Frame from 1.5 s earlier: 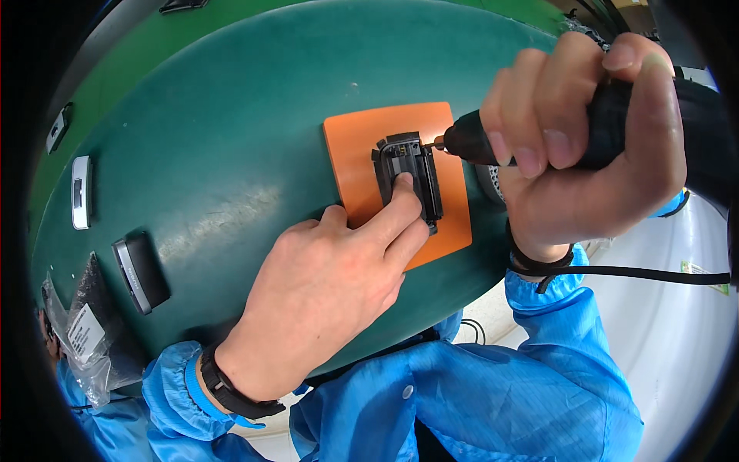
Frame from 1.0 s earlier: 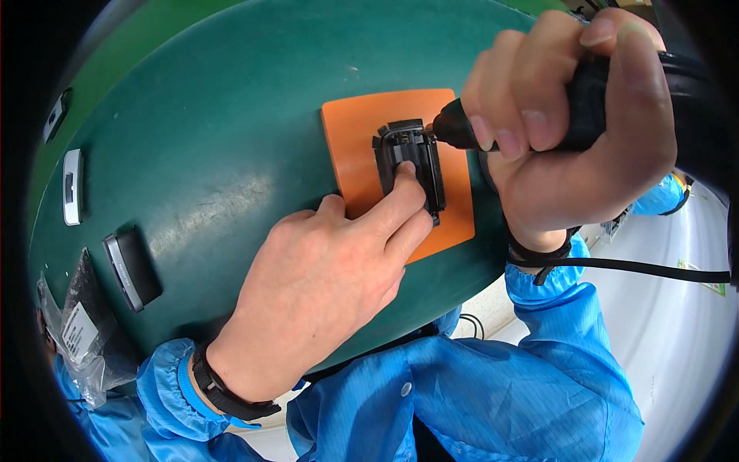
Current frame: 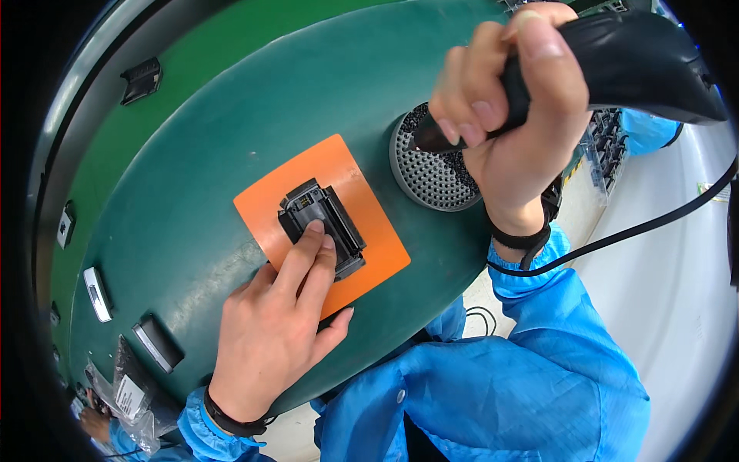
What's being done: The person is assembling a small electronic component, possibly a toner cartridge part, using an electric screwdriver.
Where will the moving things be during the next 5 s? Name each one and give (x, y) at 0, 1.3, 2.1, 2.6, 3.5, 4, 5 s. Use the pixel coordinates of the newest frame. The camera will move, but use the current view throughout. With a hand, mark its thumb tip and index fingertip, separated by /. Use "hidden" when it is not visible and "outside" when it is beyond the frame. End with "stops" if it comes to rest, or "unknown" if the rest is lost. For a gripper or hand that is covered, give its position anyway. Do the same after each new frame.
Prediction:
black electric screwdriver: (566, 79) (335, 126) (282, 198) (326, 190) (516, 97) (551, 111) (403, 294)
left hand: (328, 319)/(322, 246) (339, 315)/(328, 253) (342, 313)/(330, 256) (341, 316)/(328, 256) (330, 320)/(318, 245) (330, 314)/(317, 250) (336, 313)/(322, 249)
right hand: (526, 23)/(486, 29) outside/(223, 37) (265, 83)/(212, 145) (386, 112)/(255, 148) (465, 37)/(484, 46) (563, 63)/(541, 46) (482, 248)/(357, 267)

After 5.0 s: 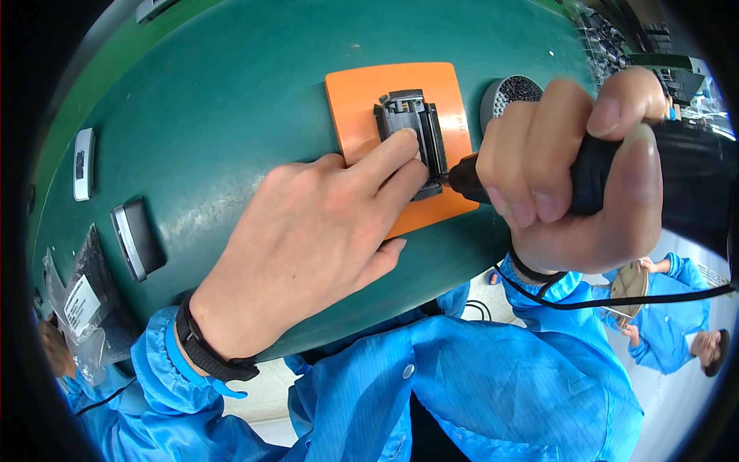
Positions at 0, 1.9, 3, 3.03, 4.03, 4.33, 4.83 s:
black electric screwdriver: (606, 176) (641, 92) (592, 132) (591, 133) hidden (728, 234) (697, 199)
black and silver plastic housing: (412, 139) (363, 158) (403, 136) (403, 137) (406, 140) (392, 131) hidden
left hand: (380, 250)/(398, 170) (360, 246)/(388, 164) (380, 234)/(386, 160) (381, 235)/(386, 162) (383, 214)/(385, 171) (350, 204)/(375, 181) (122, 27)/(123, 29)
right hand: (662, 151)/(616, 124) (631, 55)/(615, 64) (653, 97)/(577, 56) (650, 96)/(572, 54) (673, 151)/(639, 116) (689, 193)/(672, 175) (632, 137)/(629, 136)

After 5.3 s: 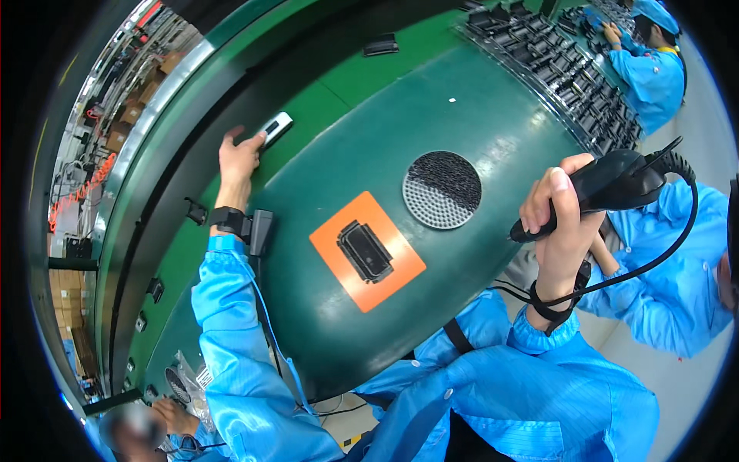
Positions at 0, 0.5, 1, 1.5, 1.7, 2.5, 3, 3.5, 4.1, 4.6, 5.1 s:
black electric screwdriver: (589, 193) (577, 172) (488, 105) (489, 112) stops
black and silver plastic housing: (274, 129) (356, 251) (368, 249) (377, 253) (368, 251) (370, 255) (366, 257) (365, 259) (368, 255) (365, 257) (372, 253)
round gray perforated screw tray: (442, 189) (442, 189) (442, 189) (442, 189) (441, 191) (436, 171) (427, 156) (424, 152) (426, 179) (424, 181) (435, 183)
left hand: (264, 134)/(245, 129) (321, 257)/(331, 245) (341, 263)/(353, 252) (387, 303)/(376, 267) (383, 303)/(370, 268) (385, 301)/(370, 272) (387, 301)/(369, 272) (386, 305)/(370, 275) (382, 303)/(370, 274) (376, 300)/(365, 272) (391, 298)/(373, 268)
right hand: (556, 168)/(557, 172) (537, 150)/(541, 157) (483, 112)/(496, 93) (480, 228)/(511, 199) (438, 226)/(468, 145) (421, 215)/(461, 139) (412, 200)/(450, 129) (405, 198)/(449, 127) (427, 219)/(440, 144) (452, 204)/(460, 138) (446, 215)/(429, 132)

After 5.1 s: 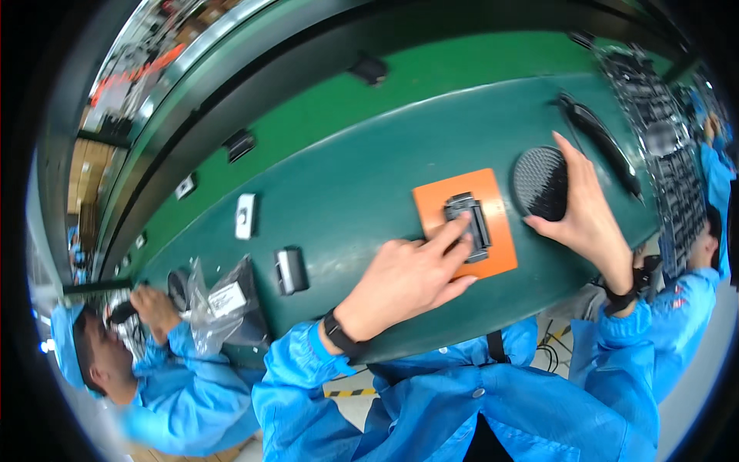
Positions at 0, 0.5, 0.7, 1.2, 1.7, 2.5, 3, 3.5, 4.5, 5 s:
black electric screwdriver: (603, 141) (603, 141) (588, 130) (622, 166) (549, 122) (528, 127) (513, 131) (500, 123) (456, 213) (440, 210)
black and silver plastic housing: (466, 226) (481, 224) (467, 226) (444, 228) (444, 232) (447, 233) (456, 228) (445, 226) (463, 239) (460, 236)
left hand: (462, 278)/(456, 242) (479, 283)/(472, 247) (467, 287)/(460, 252) (441, 279)/(438, 242) (444, 284)/(439, 245) (443, 285)/(440, 249) (447, 288)/(445, 246) (442, 282)/(438, 242) (444, 300)/(444, 267) (446, 296)/(443, 266)
right hand: (538, 218)/(557, 136) (615, 140)/(624, 112) (601, 139)/(608, 121) (692, 134)/(656, 98) (594, 108)/(566, 92) unknown

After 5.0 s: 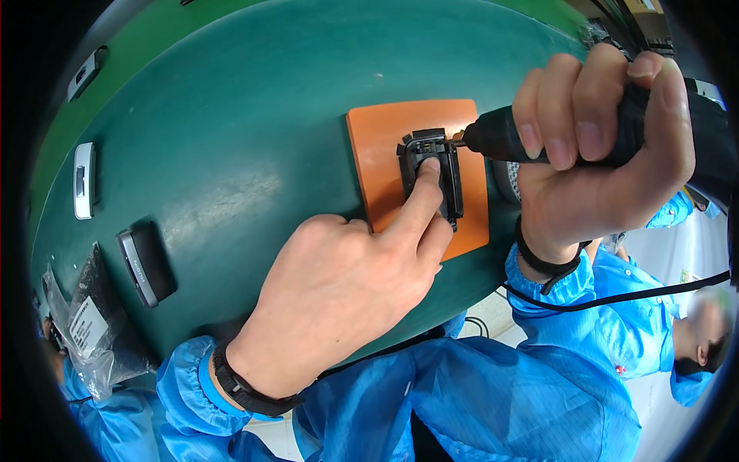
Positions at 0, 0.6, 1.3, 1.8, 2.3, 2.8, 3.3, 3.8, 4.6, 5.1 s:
black electric screwdriver: (612, 129) (631, 140) (653, 100) (645, 96) (657, 142) (636, 191) (636, 240) (687, 185) (647, 121) (673, 151)
black and silver plastic housing: (431, 176) (431, 176) (416, 164) (415, 164) (426, 156) (430, 150) (440, 152) (430, 158) (414, 163) (427, 167)
left hand: (406, 267)/(406, 223) (411, 275)/(412, 223) (401, 262)/(416, 187) (398, 269)/(411, 186) (403, 260)/(415, 184) (406, 260)/(422, 186) (413, 261)/(428, 191) (408, 262)/(424, 188) (392, 268)/(405, 192) (400, 267)/(416, 198)
right hand: (677, 103)/(632, 63) (675, 95)/(627, 57) (670, 68)/(648, 81) (666, 63)/(644, 73) (712, 136)/(696, 118) (693, 163)/(670, 155) (695, 233)/(662, 203) unknown

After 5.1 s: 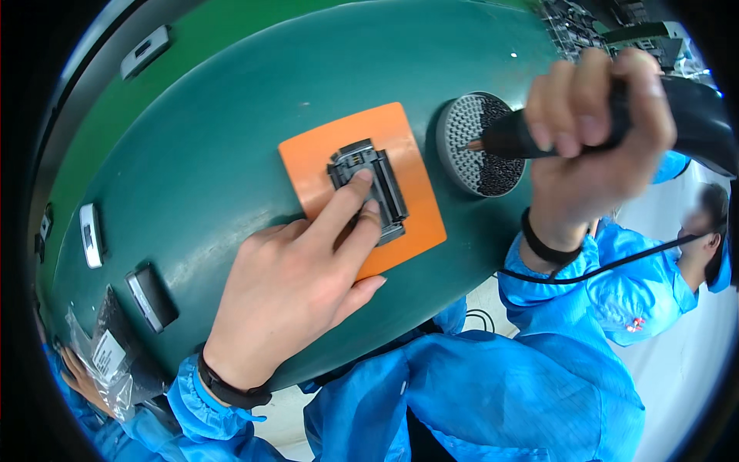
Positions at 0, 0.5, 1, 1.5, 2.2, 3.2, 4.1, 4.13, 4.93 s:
black electric screwdriver: (612, 118) (502, 126) (469, 91) (448, 133) (626, 101) (589, 78) (494, 166) (495, 166) (478, 173)
black and silver plastic housing: (368, 191) (371, 184) (368, 180) (370, 182) (364, 191) (360, 194) (366, 183) (366, 184) (359, 179)
left hand: (359, 285)/(359, 222) (365, 281)/(363, 221) (365, 277)/(360, 217) (364, 276)/(360, 219) (363, 287)/(362, 223) (354, 286)/(346, 218) (379, 277)/(355, 199) (379, 279)/(354, 201) (364, 265)/(351, 200)
right hand: (647, 86)/(609, 60) (608, 72)/(497, 33) (548, 29)/(432, 16) (517, 56)/(409, 71) (683, 78)/(649, 58) (602, 39)/(571, 50) (593, 116)/(491, 121) (591, 120)/(488, 127) (550, 115)/(447, 131)

